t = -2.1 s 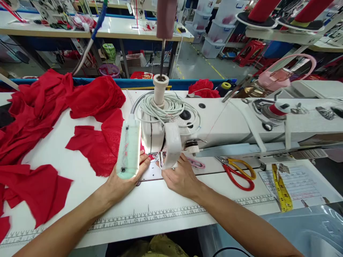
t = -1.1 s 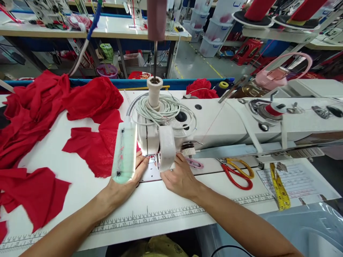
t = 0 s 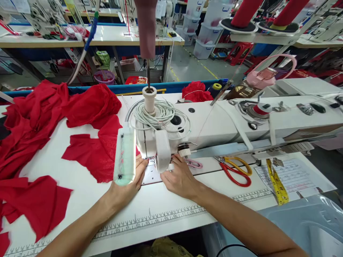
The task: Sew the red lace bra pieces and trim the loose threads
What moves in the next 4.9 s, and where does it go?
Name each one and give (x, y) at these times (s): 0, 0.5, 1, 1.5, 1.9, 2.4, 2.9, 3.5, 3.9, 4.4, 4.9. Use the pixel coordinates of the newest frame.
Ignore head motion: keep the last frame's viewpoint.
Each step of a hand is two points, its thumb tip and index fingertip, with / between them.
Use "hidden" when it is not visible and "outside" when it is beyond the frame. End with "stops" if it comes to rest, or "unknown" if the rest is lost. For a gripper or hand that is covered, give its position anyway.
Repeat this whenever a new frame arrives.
red lace bra: (103, 153) (103, 152) (101, 152) (101, 152) (103, 153) (102, 154) (101, 152) (85, 176) (74, 194) (74, 199) (76, 200)
scissors with red and yellow handles: (232, 168) (232, 168) (232, 168) (232, 168) (232, 168) (232, 168) (232, 168) (232, 168) (227, 166) (184, 208) (159, 214)
left hand: (141, 168)/(149, 160) (140, 169)/(148, 160) (141, 168)/(150, 158) (140, 166)/(150, 156) (143, 166)/(149, 158) (142, 169)/(150, 162) (143, 165)/(144, 159) (119, 186)/(124, 173) (122, 198)/(124, 199) (124, 213)/(124, 216) (119, 215)/(123, 215)
right hand: (165, 169)/(169, 179) (165, 168)/(169, 179) (168, 165)/(164, 164) (171, 159)/(166, 162) (171, 158)/(165, 160) (171, 160)/(165, 162) (168, 162)/(163, 163) (208, 169)/(201, 165) (240, 174)/(231, 166) (175, 217)/(183, 210) (142, 233)/(164, 221)

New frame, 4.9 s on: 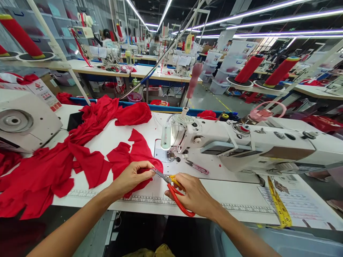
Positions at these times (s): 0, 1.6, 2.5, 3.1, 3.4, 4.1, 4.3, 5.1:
red lace bra: (134, 156) (173, 174) (169, 170) (170, 170) (170, 170) (168, 174) (167, 174) (167, 169)
scissors with red and yellow handles: (175, 187) hidden (238, 183) stops
left hand: (156, 170)/(155, 175) (130, 174)/(129, 157) (165, 184)/(166, 174) (162, 183)/(169, 174) (166, 183)/(172, 174) (165, 185)/(171, 177) (165, 185)/(171, 177) (162, 181)/(167, 171)
right hand: (164, 191)/(178, 190) (214, 179)/(211, 178) (172, 184)/(172, 174) (174, 183)/(173, 170) (175, 176)/(170, 171) (172, 177)/(167, 167) (171, 177)/(166, 167) (170, 180)/(170, 167)

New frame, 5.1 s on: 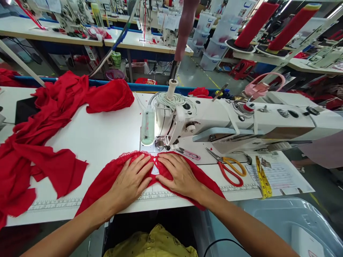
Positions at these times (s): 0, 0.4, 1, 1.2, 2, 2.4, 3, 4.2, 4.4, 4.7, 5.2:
pink thread snips: (189, 154) (189, 154) (189, 154) (189, 154) (184, 151) (180, 166) (166, 168) (159, 167) (161, 166) (169, 164) (166, 161)
left hand: (149, 176)/(154, 164) (147, 177)/(155, 167) (147, 176)/(155, 166) (147, 176)/(155, 166) (150, 163)/(149, 151) (151, 164)/(148, 147) (150, 159)/(150, 164) (151, 161)/(147, 166) (151, 160)/(147, 166) (151, 160)/(148, 166) (156, 162)/(155, 163)
right hand: (158, 174)/(157, 159) (159, 175)/(158, 159) (159, 174)/(159, 159) (158, 174)/(159, 159) (188, 150)/(183, 147) (188, 167)/(177, 166) (161, 169)/(161, 165) (159, 170)/(163, 173) (161, 168)/(166, 169) (163, 165)/(165, 157) (160, 161)/(166, 166)

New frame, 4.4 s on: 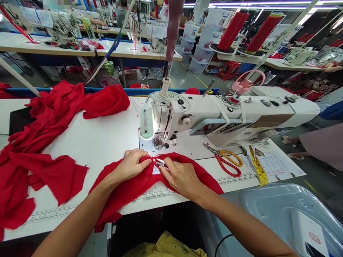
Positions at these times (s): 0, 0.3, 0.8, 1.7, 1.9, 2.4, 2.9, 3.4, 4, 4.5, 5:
red lace bra: (153, 163) (154, 163) (154, 163) (160, 167) stops
pink thread snips: (162, 163) (170, 161) (166, 158) (173, 153) (173, 154) (173, 154) (173, 153) (171, 153) (178, 157) (181, 154) (183, 156)
left hand: (151, 158)/(148, 165) (151, 158)/(149, 165) (156, 160)/(156, 162) (158, 164)/(154, 167) (158, 164)/(154, 167) (159, 166)/(155, 167) (158, 164)/(155, 166) (157, 163)/(156, 166) (158, 163)/(154, 166) (157, 162)/(155, 166) (155, 165)/(155, 167)
right hand: (162, 166)/(167, 167) (164, 162)/(165, 154) (160, 159)/(167, 163) (165, 153)/(172, 161) (165, 153)/(171, 161) (166, 153)/(173, 161) (165, 152)/(172, 160) (166, 153)/(170, 159) (173, 161)/(175, 161) (185, 154)/(182, 150) (189, 156)/(183, 150)

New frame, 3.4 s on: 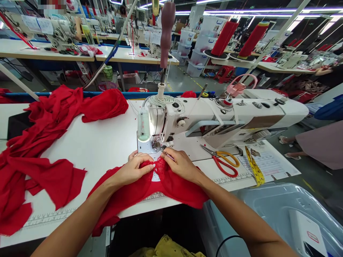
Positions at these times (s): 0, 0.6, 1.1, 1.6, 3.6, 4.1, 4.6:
pink thread snips: (168, 155) (176, 159) (178, 156) (180, 157) hidden (165, 161) (164, 162)
right hand: (163, 155)/(168, 161) (170, 163)/(173, 163) (182, 156)/(179, 152) (187, 157)/(181, 152) unknown

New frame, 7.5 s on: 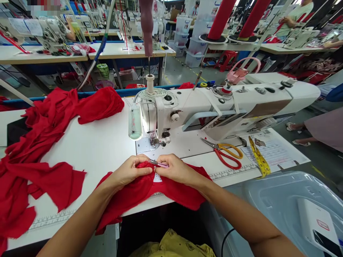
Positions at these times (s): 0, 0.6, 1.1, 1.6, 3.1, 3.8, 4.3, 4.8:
pink thread snips: (160, 164) (159, 171) (157, 170) (156, 170) (156, 169) (155, 170) (165, 165) (158, 163)
right hand: (156, 169)/(161, 172) (163, 174)/(166, 176) (161, 173)/(166, 180) (165, 175)/(165, 181) (163, 173)/(165, 179) (168, 176)/(165, 181) (158, 170)/(159, 156) (158, 168)/(163, 169)

